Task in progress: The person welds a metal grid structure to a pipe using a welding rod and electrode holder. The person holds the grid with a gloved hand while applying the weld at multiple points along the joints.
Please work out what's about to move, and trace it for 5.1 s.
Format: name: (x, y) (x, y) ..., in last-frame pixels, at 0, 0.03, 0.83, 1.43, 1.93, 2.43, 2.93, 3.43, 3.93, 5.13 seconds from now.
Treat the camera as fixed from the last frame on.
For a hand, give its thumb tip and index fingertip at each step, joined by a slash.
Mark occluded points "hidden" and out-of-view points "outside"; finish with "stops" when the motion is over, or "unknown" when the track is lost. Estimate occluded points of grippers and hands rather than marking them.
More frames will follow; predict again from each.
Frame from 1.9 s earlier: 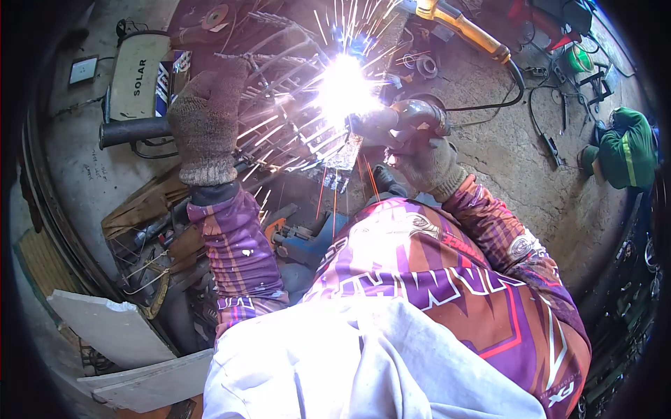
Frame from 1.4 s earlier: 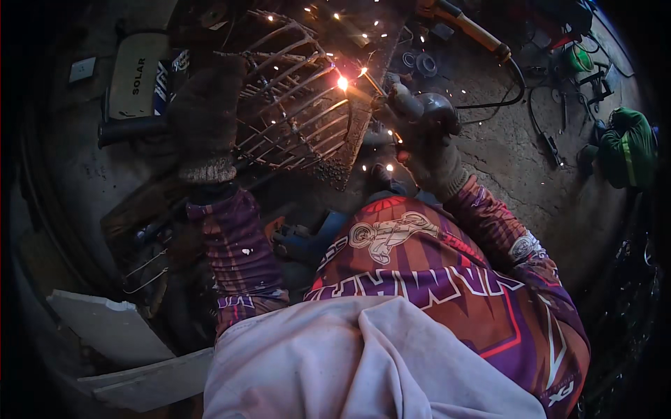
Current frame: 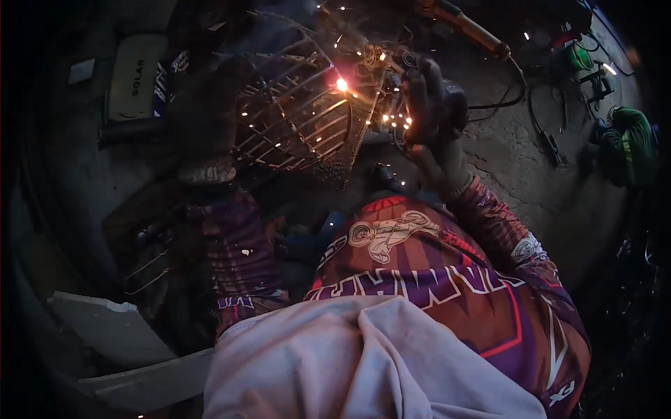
curved metal wire grid basket: (291, 97) (290, 97) (268, 111) (269, 108) (273, 106) (275, 104) (273, 107) (278, 103) stops
welding electrode holder with rod: (428, 103) (429, 97) (434, 84) (408, 105) (389, 116) stops
left hand: (235, 86)/(225, 59) (234, 85)/(225, 62) (206, 94)/(206, 97) (214, 95)/(209, 110) (220, 91)/(214, 102) (223, 89)/(215, 104) (222, 88)/(211, 112) (223, 88)/(215, 94) stops
right hand: (407, 150)/(408, 114) (409, 148)/(410, 113) (415, 139)/(427, 108) (416, 158)/(420, 125) (400, 165)/(403, 127) (397, 164)/(399, 130) (398, 164)/(401, 130) (399, 166)/(403, 132) (395, 166)/(398, 130) (396, 162)/(400, 126)

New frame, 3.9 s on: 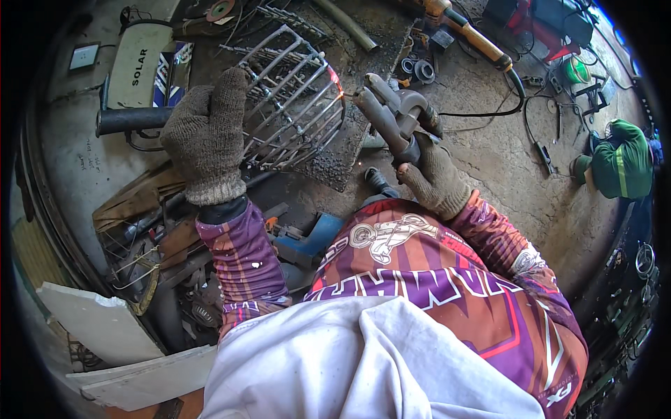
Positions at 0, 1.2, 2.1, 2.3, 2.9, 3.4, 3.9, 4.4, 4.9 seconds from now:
left hand: (237, 78)/(224, 85) (237, 74)/(226, 86) (233, 72)/(219, 89) (227, 85)/(210, 89) (234, 62)/(226, 75) (237, 55)/(227, 70) (242, 50)/(227, 74) (240, 55)/(231, 74) (238, 59)/(229, 63)

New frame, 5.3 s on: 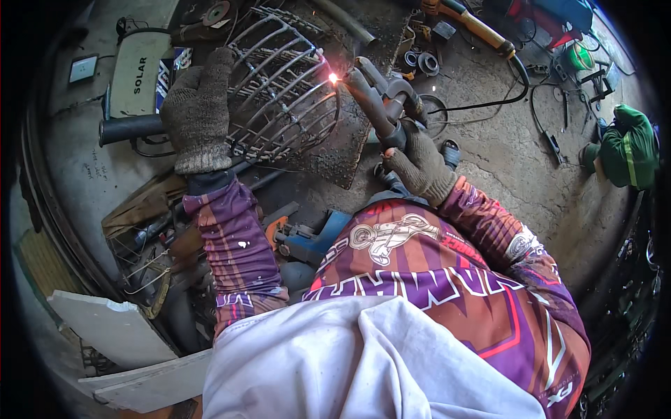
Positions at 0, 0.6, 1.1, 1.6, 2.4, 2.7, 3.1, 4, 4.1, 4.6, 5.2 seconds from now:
curved metal wire grid basket: (281, 88) (266, 92) (262, 95) (284, 87) (285, 88) (287, 87) (282, 84) (269, 92) (265, 96) (261, 84) (243, 90)
welding electrode holder with rod: (377, 105) (390, 114) (386, 107) (382, 101) (382, 105) (413, 94) (433, 89) (418, 46) (411, 39) (396, 68) (352, 77)
left hand: (226, 58)/(217, 71) (236, 67)/(213, 71) (228, 65)/(217, 76) (229, 61)/(220, 70) (230, 60)/(218, 68) (228, 59)/(221, 67) (232, 45)/(219, 67) (201, 73)/(202, 90) (198, 80)/(199, 95) (198, 69)/(197, 89) (178, 82)/(181, 100)
right hand: (386, 154)/(388, 122) (382, 156)/(386, 129) (391, 152)/(387, 141) (391, 152)/(390, 134) (386, 152)/(386, 137) (409, 138)/(406, 125) (432, 138)/(429, 123) (441, 106)/(432, 88) (437, 115)/(429, 86) (421, 128)/(419, 116) (386, 127)/(385, 116)

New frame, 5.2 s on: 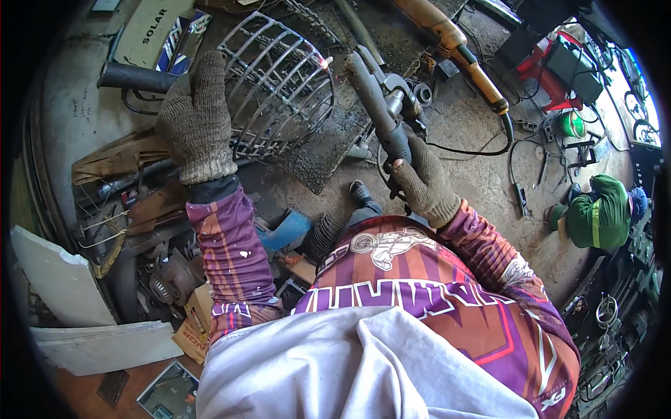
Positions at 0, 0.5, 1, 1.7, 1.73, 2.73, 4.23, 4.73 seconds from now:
left hand: (216, 57)/(209, 73) (216, 58)/(209, 70) (226, 67)/(209, 79) (223, 54)/(212, 72) (223, 52)/(212, 70) (222, 54)/(208, 69) (233, 65)/(212, 82) (220, 56)/(208, 71)
right hand: (394, 162)/(394, 149) (391, 163)/(389, 150) (386, 166)/(384, 151) (385, 163)/(384, 148) (385, 161)/(382, 150) (387, 161)/(386, 149) (379, 167)/(387, 140) (389, 157)/(385, 146)

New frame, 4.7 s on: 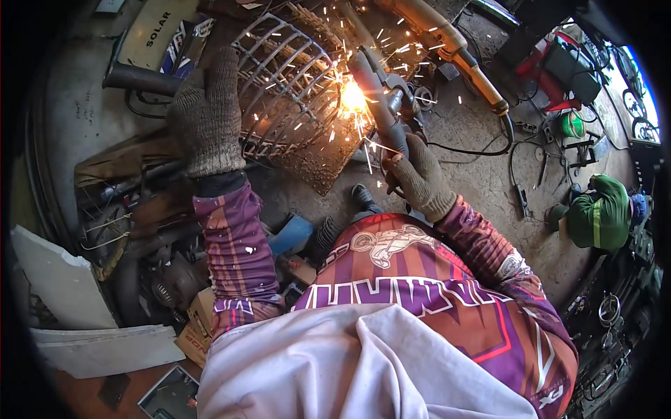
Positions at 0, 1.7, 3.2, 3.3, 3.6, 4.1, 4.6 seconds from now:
left hand: (230, 56)/(218, 72) (233, 51)/(221, 64) (234, 49)/(218, 58) (235, 50)/(219, 59) (239, 45)/(222, 63) (235, 40)/(219, 61) (235, 39)/(219, 65)
right hand: (394, 157)/(390, 146) (398, 155)/(394, 138) (396, 160)/(389, 147) (396, 160)/(389, 147) (388, 158)/(384, 148) (381, 156)/(377, 146) (379, 156)/(375, 144)

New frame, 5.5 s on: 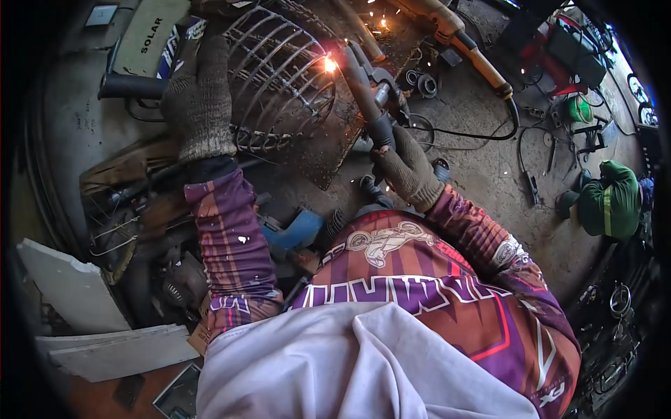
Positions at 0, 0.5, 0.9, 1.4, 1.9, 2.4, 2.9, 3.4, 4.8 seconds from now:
curved metal wire grid basket: (277, 78) (276, 78) (260, 75) (267, 76) (273, 77) (279, 78) (277, 78) (276, 78) (275, 125)
welding electrode holder with rod: (367, 96) (365, 95) (369, 94) (373, 92) (367, 95) (364, 95) (391, 95) (417, 95) (432, 106)
left hand: (219, 43)/(209, 65) (220, 42)/(208, 68) (235, 49)/(213, 69) unknown
right hand: (381, 149)/(376, 139) (378, 149)/(375, 139) (374, 151)/(370, 139) (383, 152)/(382, 132) (381, 149)/(378, 142) (377, 148)/(374, 136) (379, 149)/(372, 139) (408, 152)/(415, 131) (441, 183)/(433, 161)

